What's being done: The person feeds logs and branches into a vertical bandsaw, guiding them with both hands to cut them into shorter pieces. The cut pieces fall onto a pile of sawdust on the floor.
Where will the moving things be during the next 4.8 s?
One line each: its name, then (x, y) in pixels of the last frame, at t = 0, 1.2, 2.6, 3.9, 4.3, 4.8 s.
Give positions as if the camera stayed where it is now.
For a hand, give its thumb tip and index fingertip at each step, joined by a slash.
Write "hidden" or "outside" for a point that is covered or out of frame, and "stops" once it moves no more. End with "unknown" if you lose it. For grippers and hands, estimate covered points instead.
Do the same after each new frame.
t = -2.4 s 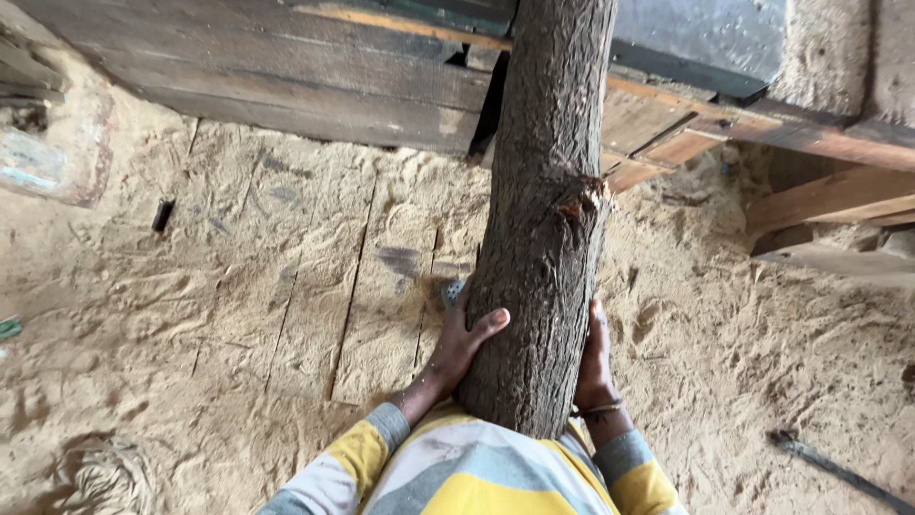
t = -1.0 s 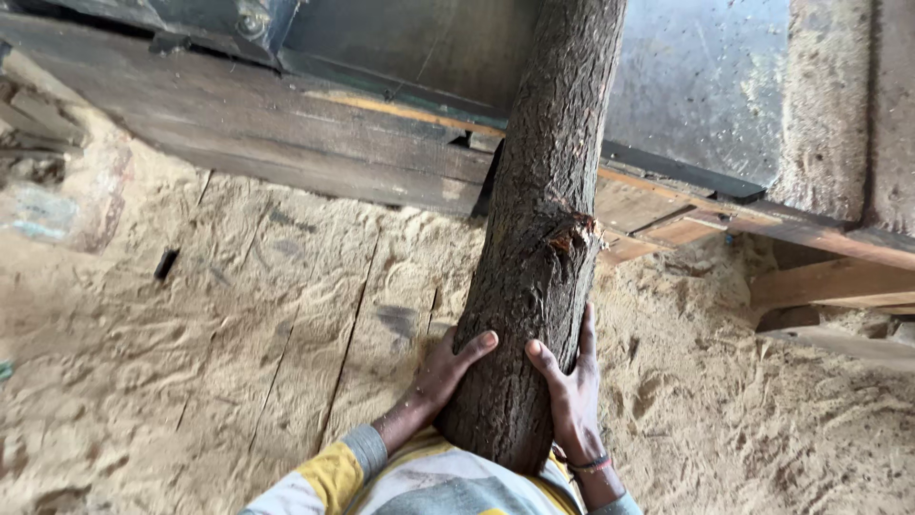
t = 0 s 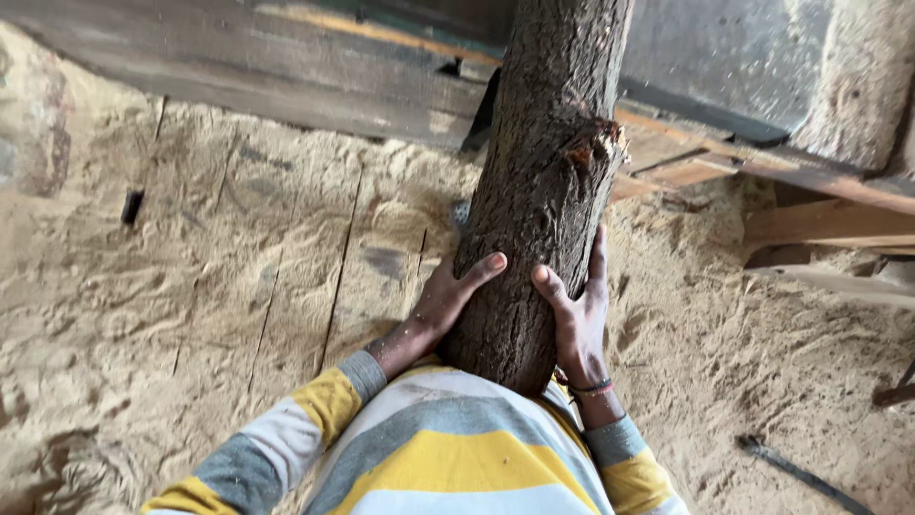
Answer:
thick bark-covered log: (550, 186) (566, 127) (569, 30) outside outside outside
left hand: (495, 265)/(486, 244) (514, 207)/(511, 201) (515, 95)/(521, 124) outside outside outside
right hand: (537, 273)/(600, 225) (557, 217)/(628, 166) (569, 109)/(635, 61) outside outside outside

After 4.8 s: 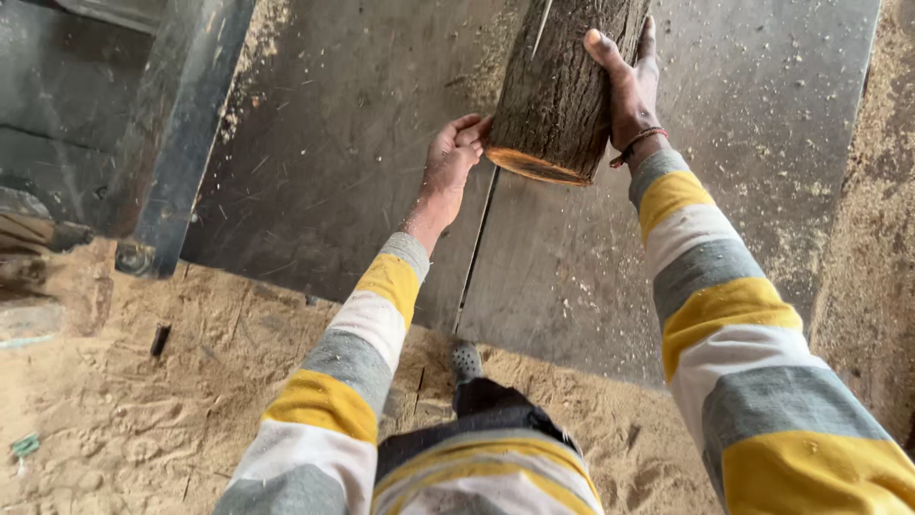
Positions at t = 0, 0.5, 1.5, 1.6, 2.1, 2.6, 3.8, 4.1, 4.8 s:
thick bark-covered log: (569, 74) (582, 70) (692, 92) (692, 92) (692, 92) (692, 92) (603, 336) (598, 354) (549, 459)
left hand: (475, 149)/(479, 114) (451, 263)/(450, 234) (451, 334)/(461, 278) (452, 336)/(461, 281) (473, 318)/(465, 283) (548, 327)/(518, 296) (535, 421)/(519, 403) (513, 433)/(500, 411) outside
right hand: (596, 46)/(655, 17) (627, 12)/outside (652, 307)/(653, 287) (672, 317)/(667, 297) (757, 423)/(743, 395) (695, 314)/(701, 287) (645, 411)/(627, 385) (634, 441)/(621, 416) outside

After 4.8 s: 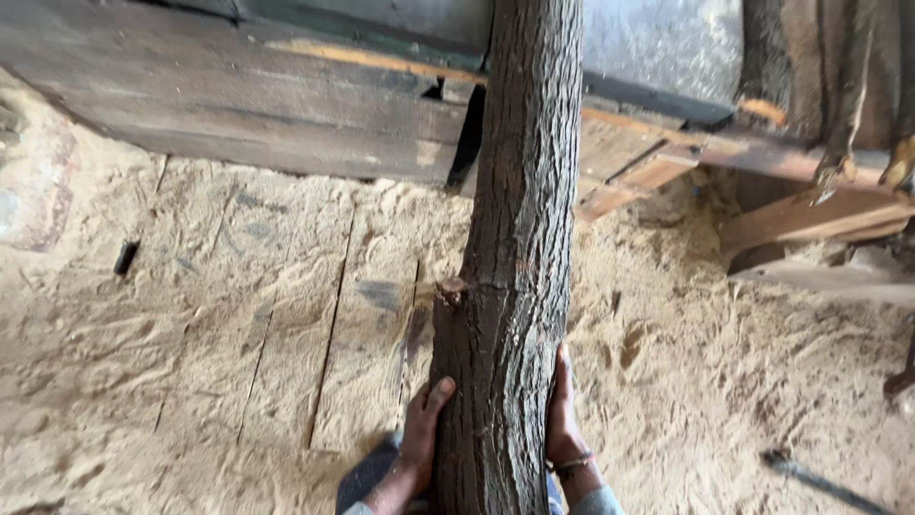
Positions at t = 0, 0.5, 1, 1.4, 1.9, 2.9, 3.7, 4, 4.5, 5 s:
thick bark-covered log: (515, 257) (517, 260) (513, 234) (515, 217) (510, 185) (508, 142) (512, 91) (523, 56) outside outside
left hand: (444, 383)/(439, 382) (462, 376)/(437, 340) (478, 360)/(444, 313) (473, 341)/(446, 302) (472, 307)/(444, 272) (478, 265)/(442, 227) (477, 208)/(442, 178) (484, 175)/(446, 152) (493, 96)/(439, 88) outside
right hand: (565, 358)/(562, 345) (569, 338)/(568, 326) (493, 339)/(575, 289) (490, 318)/(571, 273) (489, 283)/(567, 242) (486, 249)/(560, 202) (492, 194)/(564, 148) (496, 153)/(572, 106) (507, 59)/(583, 19) outside

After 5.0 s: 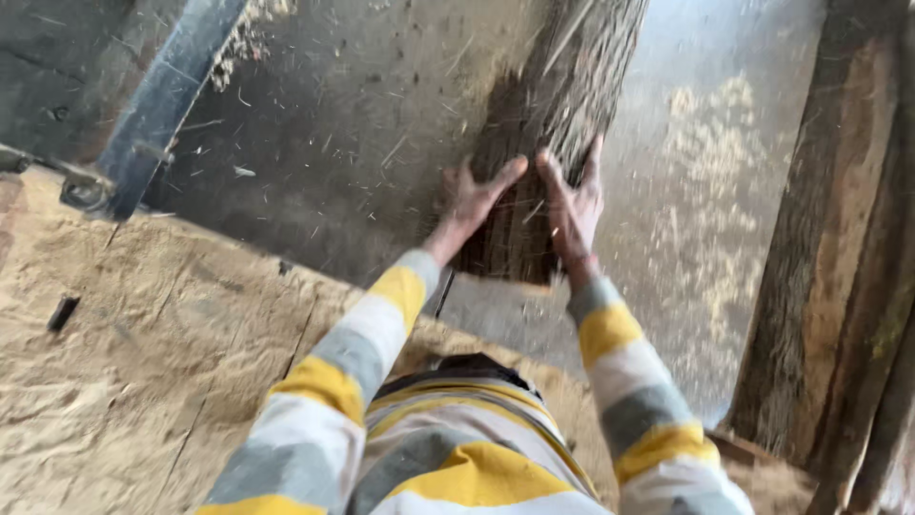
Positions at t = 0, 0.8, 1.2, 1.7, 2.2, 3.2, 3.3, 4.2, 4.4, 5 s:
thick bark-covered log: (550, 129) (563, 101) (567, 74) (599, 27) (633, 15) (443, 500) (439, 512) outside outside (147, 332)
left hand: (519, 171)/(464, 151) (517, 224)/(482, 139) (504, 197)/(463, 140) (429, 278)/(403, 234) (420, 264)/(399, 224) outside outside outside outside (77, 382)/(140, 365)
right hand: (542, 150)/(609, 129) (564, 129)/(610, 114) (582, 76)/(627, 66) outside outside outside outside outside outside (237, 345)/(240, 335)

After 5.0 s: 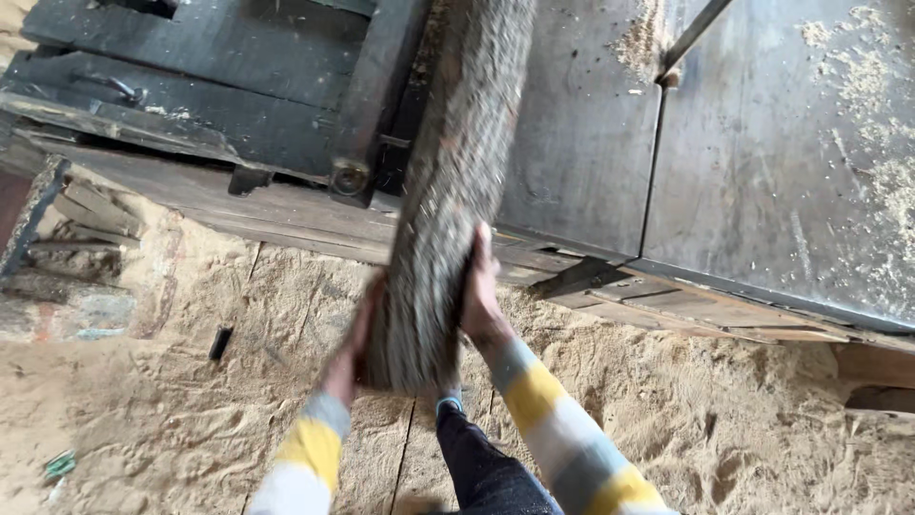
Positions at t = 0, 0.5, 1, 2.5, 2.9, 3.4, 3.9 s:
thick bark-covered log: (455, 193) (445, 142) stops
left hand: (371, 278)/(390, 281) (514, 286)/(487, 251) (744, 381)/(730, 375) (863, 139)/(813, 143) (884, 151)/(836, 177) (895, 176)/(851, 197) (888, 218)/(841, 247)
right hand: (487, 230)/(462, 245) (578, 307)/(575, 279) outside outside outside outside outside

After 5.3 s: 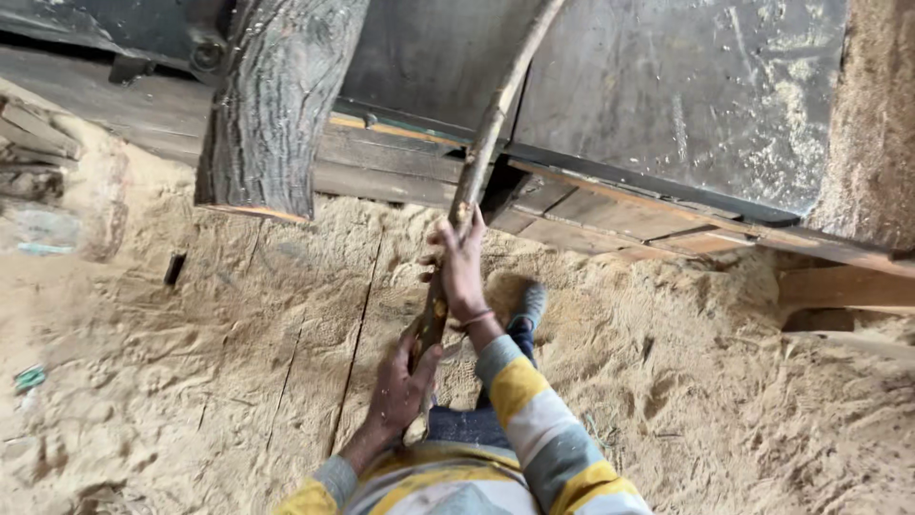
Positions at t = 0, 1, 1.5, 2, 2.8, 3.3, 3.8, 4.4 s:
thin curved branch: (479, 164) (549, 79) (590, 50) hidden hidden hidden hidden hidden
left hand: (440, 349)/(429, 316) (563, 198)/(566, 182) (568, 161)/(578, 156) (634, 161)/(620, 146) (648, 260)/(626, 265) (601, 335)/(588, 337) (615, 429)/(609, 412) (458, 488)/(451, 463)
right hand: (447, 230)/(468, 212) (566, 196)/(582, 162) (582, 150)/(594, 129) (835, 227)/(873, 216) (752, 260)/(754, 252) (621, 435)/(606, 403) (596, 466)/(543, 419) (572, 373)/(558, 342)

